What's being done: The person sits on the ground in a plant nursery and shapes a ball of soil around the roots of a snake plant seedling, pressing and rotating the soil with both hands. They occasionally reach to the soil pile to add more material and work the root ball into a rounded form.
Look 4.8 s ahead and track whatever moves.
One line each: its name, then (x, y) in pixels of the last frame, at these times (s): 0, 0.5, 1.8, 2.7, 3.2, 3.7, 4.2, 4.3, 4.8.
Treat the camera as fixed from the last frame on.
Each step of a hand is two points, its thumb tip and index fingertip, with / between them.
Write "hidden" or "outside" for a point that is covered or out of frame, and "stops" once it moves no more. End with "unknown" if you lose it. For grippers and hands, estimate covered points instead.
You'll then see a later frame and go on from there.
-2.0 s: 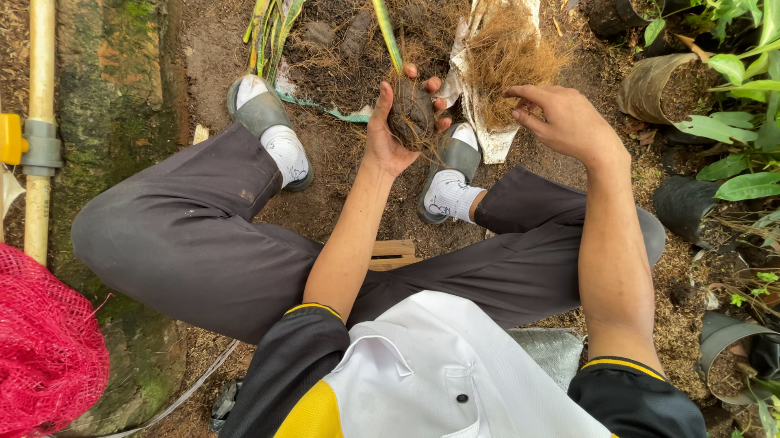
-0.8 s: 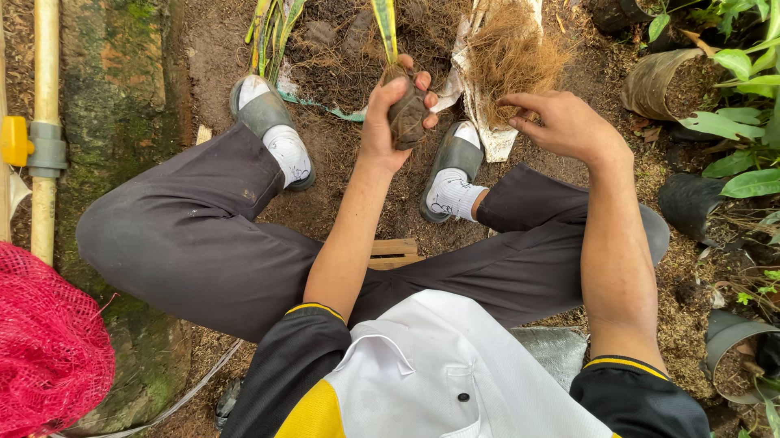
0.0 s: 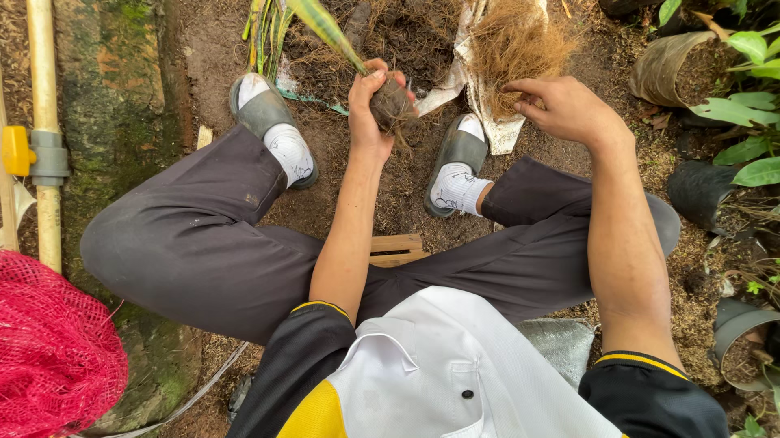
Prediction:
snake plant seedling with soil root ball: (389, 102) (355, 100) (360, 117) (367, 115) (366, 115) (366, 115) (349, 91) (342, 93) (385, 88)
left hand: (381, 71)/(385, 67) (334, 73)/(355, 64) (347, 96)/(355, 91) (354, 93)/(363, 89) (353, 92)/(362, 87) (351, 94)/(359, 89) (358, 76)/(350, 73) (357, 81)/(344, 80) (414, 88)/(387, 64)
right hand: (518, 105)/(508, 82) (483, 102)/(480, 96) (399, 23)/(379, 1) (424, 43)/(425, 32) (440, 35)/(433, 25) (397, 77)/(397, 57) (387, 97)/(375, 76) (379, 103)/(366, 70) (432, 79)/(439, 51)

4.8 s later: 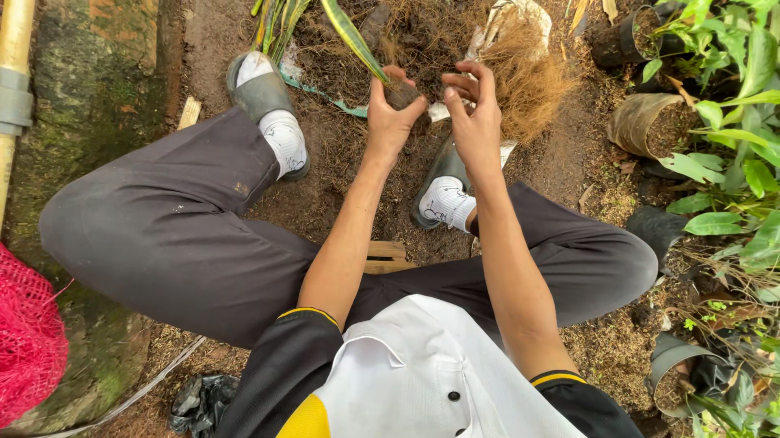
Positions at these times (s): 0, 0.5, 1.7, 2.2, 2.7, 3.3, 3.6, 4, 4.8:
snake plant seedling with soil root ball: (399, 92) (427, 109) (427, 100) (459, 122) (474, 117) (477, 121) (493, 120) (492, 114) (513, 124)
left hand: (427, 98)/(403, 69) (427, 90)/(423, 66) (450, 107)/(431, 63) (455, 114)/(459, 92) (473, 134)/(470, 83) (484, 142)/(476, 102) (485, 151)/(495, 101) (478, 129)/(480, 95) (492, 141)/(482, 108)
right hand: (450, 92)/(461, 66) (402, 136)/(427, 73) (436, 133)/(434, 103) (480, 90)/(454, 96) (509, 79)/(470, 85) (520, 86)/(484, 87) (539, 91)/(497, 88) (536, 83)/(505, 81) (552, 88)/(529, 104)

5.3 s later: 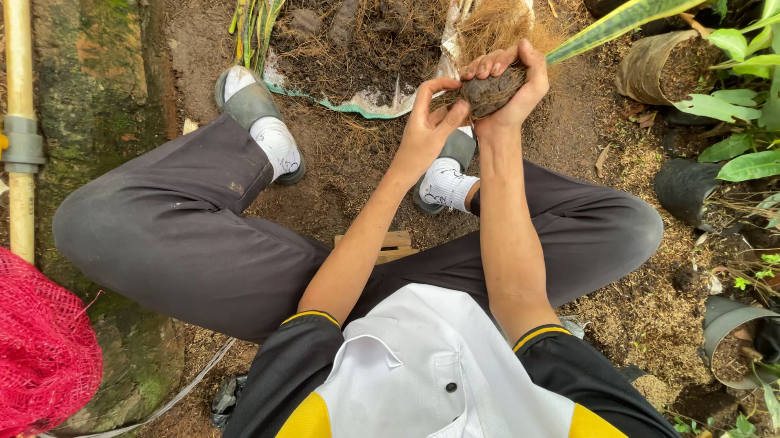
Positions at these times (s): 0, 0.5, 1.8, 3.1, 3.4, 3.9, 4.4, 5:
snake plant seedling with soil root ball: (491, 91) (490, 93) (497, 86) (493, 80) (487, 69) (458, 62) (415, 95) (367, 130)
left hand: (465, 106)/(459, 83) (451, 96)/(447, 83) (463, 104)/(449, 94) (450, 95)/(445, 86) (441, 95)/(443, 89) (374, 131)/(377, 121) (413, 108)/(404, 82) (360, 112)/(367, 111)
right hand: (534, 42)/(507, 68) (526, 58)/(487, 85) (538, 49)/(497, 64) (539, 80)/(505, 61) (524, 35)/(489, 40) (497, 26)/(452, 19) (431, 74)/(413, 78) (420, 69)/(412, 72)

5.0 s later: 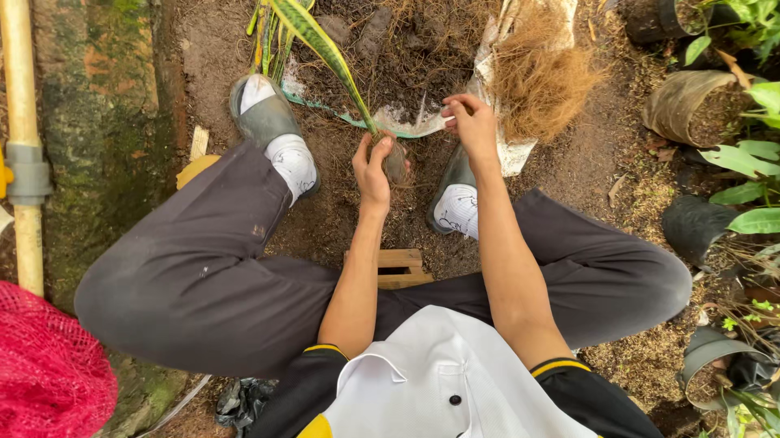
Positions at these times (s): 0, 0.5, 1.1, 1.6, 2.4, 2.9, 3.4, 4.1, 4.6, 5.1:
snake plant seedling with soil root ball: (390, 156) (396, 162) (400, 163) (400, 164) (403, 164) (404, 166) (406, 164) (403, 160) (407, 161) (419, 142)
left hand: (386, 138)/(391, 134) (396, 148)/(399, 145) (400, 148)/(401, 144) (402, 149)/(404, 146) (406, 148)/(407, 146) (405, 150)/(407, 147) (408, 150)/(409, 147) (406, 141)/(407, 137) (412, 144)/(413, 143) (419, 125)/(412, 115)
right hand: (452, 95)/(441, 94) (434, 36)/(422, 1) (430, 59)/(443, 43) (418, 57)/(431, 22) (443, 47)/(448, 40) (461, 36)/(454, 29) (470, 28)/(449, 15) (477, 23)/(465, 26) (427, 21)/(449, 2) (469, 45)/(469, 30)

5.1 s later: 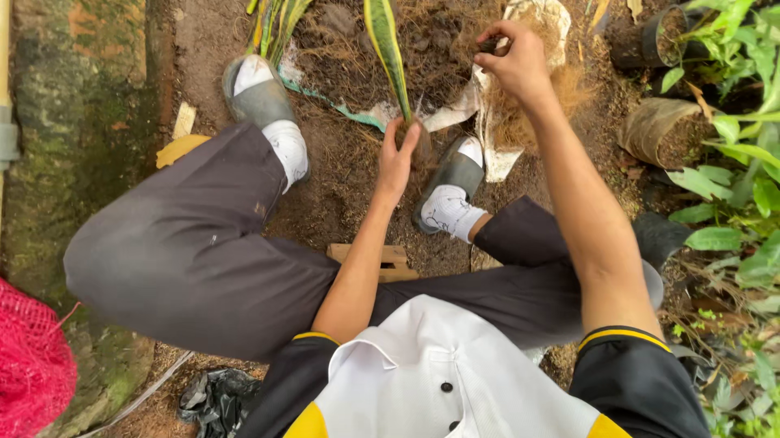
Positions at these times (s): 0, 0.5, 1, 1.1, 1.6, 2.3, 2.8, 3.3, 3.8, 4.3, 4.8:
snake plant seedling with soil root ball: (416, 140) (405, 134) (424, 138) (440, 154) (461, 157) (470, 157) (479, 160) (495, 149) (488, 145) (485, 151) (478, 152)
left hand: (419, 123)/(410, 113) (427, 131)/(404, 104) (447, 147)/(430, 118) (437, 142)/(446, 118) (452, 151)/(438, 104) (455, 148)/(461, 132) (448, 148)/(452, 147) (471, 163)/(467, 138) (476, 166)/(458, 138) (460, 153)/(458, 143) (452, 146)/(461, 138)
right hand: (474, 50)/(475, 36) (433, 160)/(438, 145) (459, 123)/(455, 102) (459, 122)/(440, 103) (486, 116)/(456, 128) (494, 115)/(473, 134) (506, 135)/(469, 138) (532, 104)/(501, 129) (513, 108)/(491, 123) (506, 112)/(491, 124) (495, 117)/(474, 135)

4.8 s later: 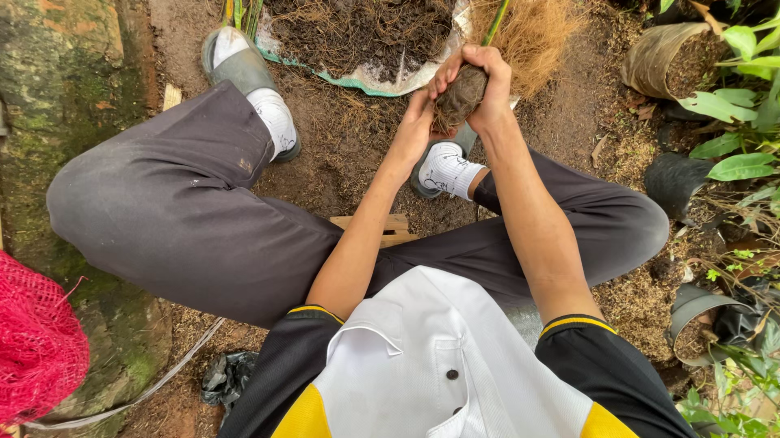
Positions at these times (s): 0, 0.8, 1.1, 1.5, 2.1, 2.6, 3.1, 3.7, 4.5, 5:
snake plant seedling with soil root ball: (462, 92) (474, 73) (477, 70) (460, 65) (468, 69) (465, 63) (457, 64) (456, 73) (459, 67) (451, 68)
left hand: (435, 90)/(446, 85) (453, 101)/(441, 79) (453, 98)/(447, 92) (433, 87)/(441, 76) (451, 97)/(452, 80) (438, 91)/(443, 80) (430, 89)/(423, 68) (415, 82)/(430, 89) (427, 92)/(410, 59) (442, 102)/(422, 60)
right hand: (471, 47)/(454, 72) (499, 34)/(473, 44) (501, 34)/(476, 41) (499, 35)/(470, 30) (499, 39)/(475, 36) (495, 44)/(474, 29) (484, 47)/(476, 28) (480, 44)/(463, 45) (481, 30)/(467, 34) (479, 29)/(469, 34)

